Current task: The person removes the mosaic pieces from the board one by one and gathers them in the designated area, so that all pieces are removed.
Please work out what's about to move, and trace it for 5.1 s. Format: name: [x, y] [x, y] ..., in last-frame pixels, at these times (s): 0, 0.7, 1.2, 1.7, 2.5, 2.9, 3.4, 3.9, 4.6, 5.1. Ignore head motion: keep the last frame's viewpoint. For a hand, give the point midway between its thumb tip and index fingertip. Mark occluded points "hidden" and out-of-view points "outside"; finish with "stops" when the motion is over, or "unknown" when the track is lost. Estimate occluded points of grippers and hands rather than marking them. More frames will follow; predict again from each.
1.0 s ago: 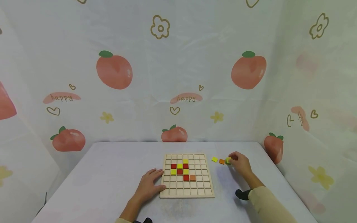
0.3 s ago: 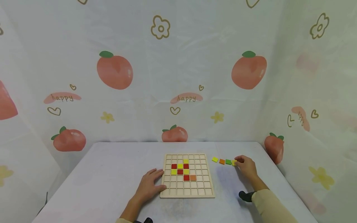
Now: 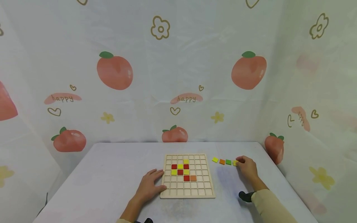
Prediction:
right hand: [237, 163] [236, 161] [224, 158] [212, 163] [198, 169] [194, 175] [193, 179] stops

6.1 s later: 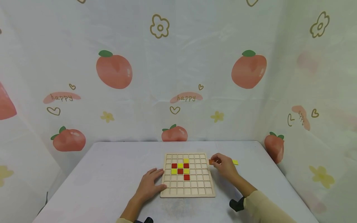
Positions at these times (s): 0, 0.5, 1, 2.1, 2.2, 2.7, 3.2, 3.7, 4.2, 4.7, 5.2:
orange square tile: [211, 162] [222, 161] [233, 161] [241, 162] stops
right hand: [211, 163] [221, 161] [232, 161] [243, 162] [243, 162] [243, 160] [237, 157] [226, 157] [212, 157] [200, 158] [190, 158]

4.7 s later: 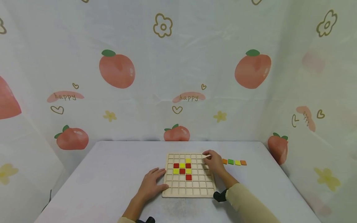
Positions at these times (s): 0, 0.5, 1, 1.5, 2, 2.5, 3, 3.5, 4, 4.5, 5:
yellow square tile: [188, 161] [188, 161] [188, 161] [188, 161] [188, 160] [188, 160] [190, 159] [193, 158] [202, 158] [210, 161] [216, 164]
right hand: [202, 158] [192, 158] [186, 164] [187, 163] [187, 161] [186, 162] [187, 161] [191, 160] [200, 159] [209, 161] [215, 164]

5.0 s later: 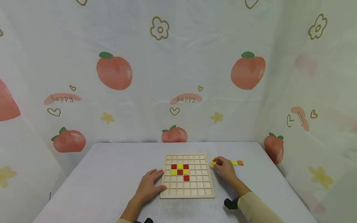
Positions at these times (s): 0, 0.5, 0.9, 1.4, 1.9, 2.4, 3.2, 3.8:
right hand: [213, 165] [215, 166] [215, 166] [215, 164] [210, 161] [205, 160] [197, 162] [191, 165]

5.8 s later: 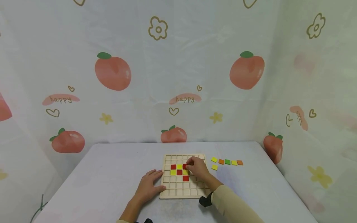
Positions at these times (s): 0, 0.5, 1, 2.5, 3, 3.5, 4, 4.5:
red square tile: [185, 167] [185, 166] [187, 166] [202, 163] [210, 163] [217, 164] [222, 167] [222, 167]
right hand: [184, 167] [183, 167] [185, 167] [201, 164] [209, 164] [217, 165] [221, 167] [222, 168]

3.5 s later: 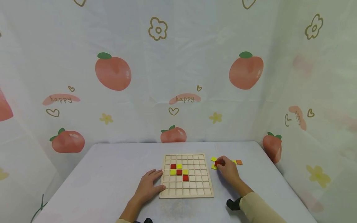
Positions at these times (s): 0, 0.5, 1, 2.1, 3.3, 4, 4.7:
right hand: [216, 165] [221, 167] [222, 167] [217, 163] [197, 163] [187, 167] [186, 173]

